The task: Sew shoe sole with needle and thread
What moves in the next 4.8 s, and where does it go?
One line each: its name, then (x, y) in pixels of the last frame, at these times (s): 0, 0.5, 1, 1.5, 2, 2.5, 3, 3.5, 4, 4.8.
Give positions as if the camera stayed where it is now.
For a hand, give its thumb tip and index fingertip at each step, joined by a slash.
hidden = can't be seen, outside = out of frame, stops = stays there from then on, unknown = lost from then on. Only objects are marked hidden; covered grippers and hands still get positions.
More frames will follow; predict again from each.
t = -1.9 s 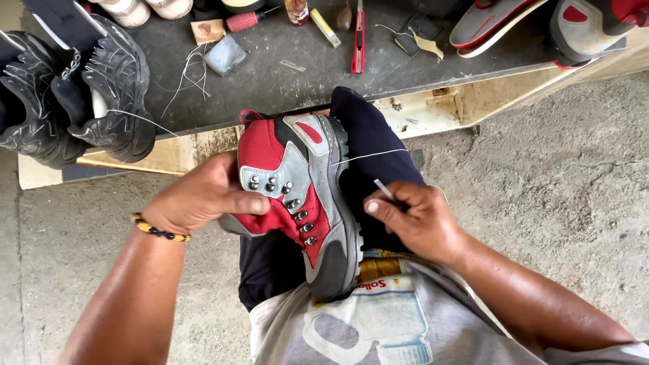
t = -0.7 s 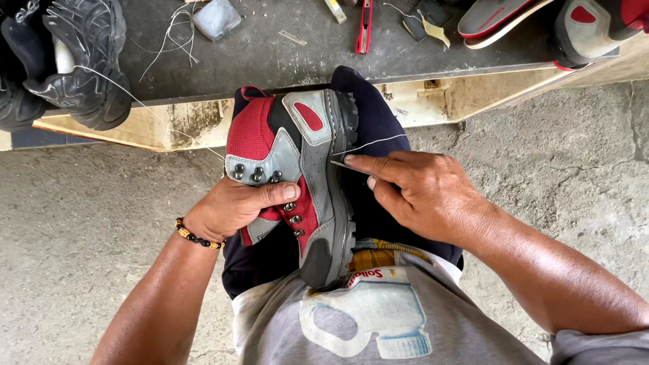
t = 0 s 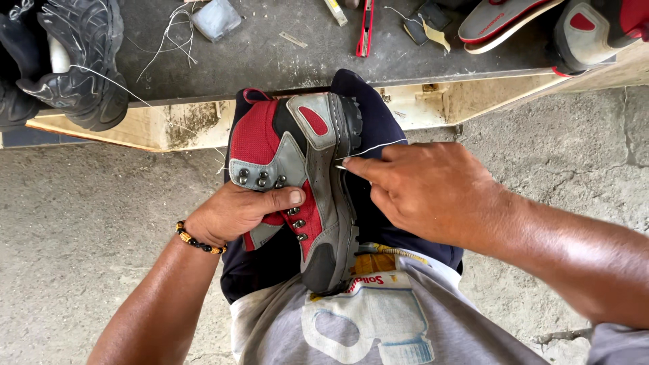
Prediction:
red and grey hiking boot: (303, 186) (298, 182) (293, 177) (300, 172) (299, 175) (306, 173) (300, 175) (301, 174) (302, 175) (310, 172)
stitching awl with wooden handle: (357, 172) (346, 162) (352, 150) (351, 148) (345, 151) (351, 149) (400, 180) (362, 144) (370, 150) (567, 198)
white sewing thread: (373, 148) (373, 148) (373, 148) (183, 150) (181, 148) (198, 145) (361, 162) (341, 145) (345, 150) (444, 151)
left hand: (301, 192)/(309, 160) (299, 188)/(306, 161) (299, 179)/(304, 157) (150, 156)/(162, 153) (285, 166)/(295, 140) (288, 175)/(298, 156) (259, 171)/(252, 175) (166, 144)/(152, 140) (232, 160)/(231, 143) (173, 177)/(175, 183)
right hand: (371, 184)/(346, 160) (361, 172)/(338, 162) (356, 156)/(348, 155) (361, 155)/(363, 149) (341, 157)/(353, 149) (337, 162)/(362, 147) (387, 173)/(381, 185) (373, 153)/(358, 143) (376, 151)/(368, 148) (560, 180)/(530, 173)

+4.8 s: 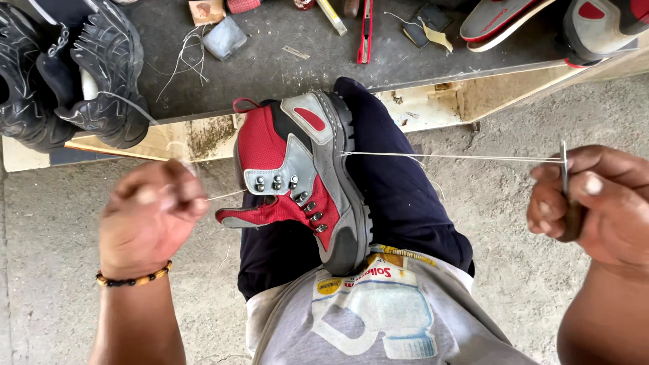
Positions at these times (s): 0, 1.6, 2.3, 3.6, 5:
stitching awl with wooden handle: (568, 198) hidden (368, 164) (483, 189) (352, 170)
white sewing thread: (436, 156) (378, 151) (371, 142) (365, 152) (365, 152)
left hand: (182, 191)/(184, 197) (275, 189)/(278, 180) (245, 179)/(239, 182) (270, 187)/(280, 161) (304, 199)/(310, 185)

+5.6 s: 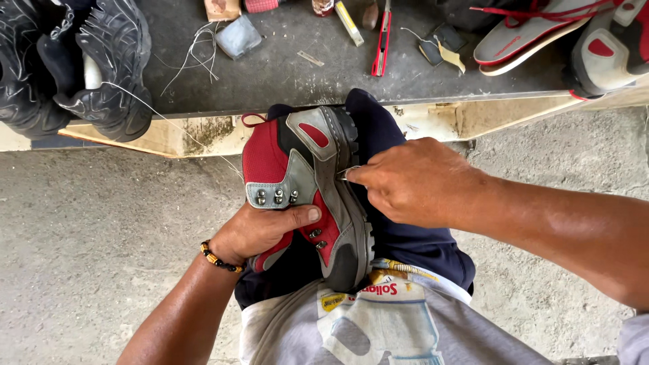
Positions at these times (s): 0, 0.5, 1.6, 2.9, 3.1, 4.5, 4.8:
stitching awl with wooden handle: (352, 179) hidden (358, 177) (383, 182) (376, 171) (646, 247) (384, 181)
white sewing thread: (347, 170) (347, 170) (174, 117) (360, 176) (357, 175) (418, 169) (405, 160)
left hand: (318, 209)/(325, 191) (321, 209)/(329, 195) (270, 171)/(285, 152) (180, 164)/(167, 189) (168, 170)/(163, 179) (214, 205)/(224, 209) (226, 201)/(226, 194)
right hand: (371, 189)/(351, 180) (362, 184)/(361, 183) (358, 182)/(369, 177) (384, 185)/(372, 181) (389, 178)/(374, 167) outside (379, 186)/(377, 174)

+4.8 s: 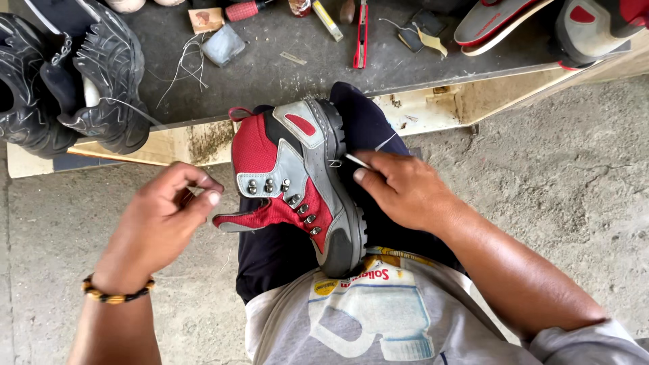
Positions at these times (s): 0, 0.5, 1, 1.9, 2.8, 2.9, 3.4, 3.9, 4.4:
stitching awl with wooden handle: (366, 166) (367, 173) (405, 161) (362, 178) (341, 171) (338, 169) (349, 171) (362, 164) (349, 164)
white sewing thread: (383, 143) (343, 169) (366, 154) (348, 154) (348, 154) (348, 154) (348, 154) (348, 154) (211, 175)
left hand: (213, 196)/(213, 190) (216, 175)/(194, 193) (188, 145)/(170, 145) (311, 206)/(319, 186) (303, 197)/(313, 186) (301, 199)/(311, 188) (305, 205)/(312, 185) (206, 172)/(209, 139) (172, 169)/(184, 174)
right hand: (361, 171)/(360, 160) (354, 175)/(384, 190) (405, 167)/(396, 158) (367, 184)/(344, 168) (359, 177)/(338, 175) (356, 176)/(335, 174) (350, 175)/(346, 174) (353, 169)/(350, 160) (356, 170)/(356, 161)

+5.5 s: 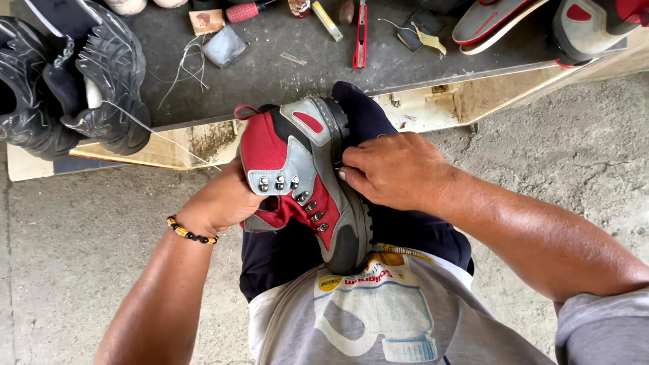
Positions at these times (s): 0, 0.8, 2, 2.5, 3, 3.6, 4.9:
red and grey hiking boot: (309, 185) (304, 184) (305, 183) (302, 183) (302, 183) (302, 183) (299, 197)
stitching awl with wooden handle: (347, 167) (379, 156) (369, 163) (535, 168) (373, 163) (370, 175) (360, 192)
white sewing thread: (203, 160) (355, 154) (349, 164) (426, 146) (354, 158) (345, 174) (366, 161)
left hand: (289, 179)/(301, 168) (271, 199)/(276, 194) (236, 181)/(237, 153) (215, 193)/(219, 206) (225, 195)/(227, 188) (224, 172)/(195, 196) (298, 201)/(308, 187)
right hand: (345, 168)/(358, 170) (346, 175)/(389, 171) (379, 166)/(362, 160) (536, 159)/(516, 151) (365, 176)/(357, 147) (357, 180)/(385, 190) (365, 199)/(342, 177)

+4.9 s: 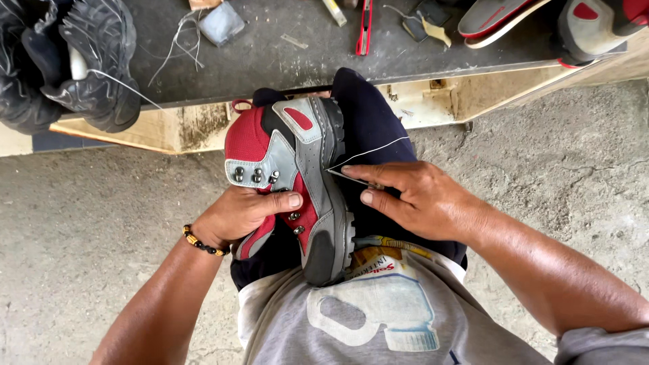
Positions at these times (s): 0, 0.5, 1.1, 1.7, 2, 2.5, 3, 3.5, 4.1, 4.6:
stitching awl with wooden handle: (362, 182) (354, 181) (339, 181) (343, 180) (345, 160) (350, 165) (346, 166) (354, 168) (411, 181) (361, 160)
white sewing thread: (371, 151) (371, 151) (371, 151) (371, 151) (371, 151) (203, 149) (203, 148) (212, 153) (368, 171) (345, 163)
left hand: (297, 189)/(307, 175) (295, 195)/(305, 170) (303, 200)/(313, 165) (305, 191)/(309, 170) (303, 179)/(301, 158) (182, 162)/(186, 161) (276, 171)/(286, 158) (272, 184)/(274, 180) (264, 178)/(262, 184) (194, 157)/(185, 148)
right hand: (368, 190)/(345, 166) (365, 184)/(335, 169) (359, 187)/(336, 177) (350, 180)/(349, 178) (350, 167)/(358, 162) (355, 170)/(366, 168) (346, 173)/(357, 170) (343, 172)/(362, 170) (410, 178)/(398, 199) (378, 161)/(361, 155)

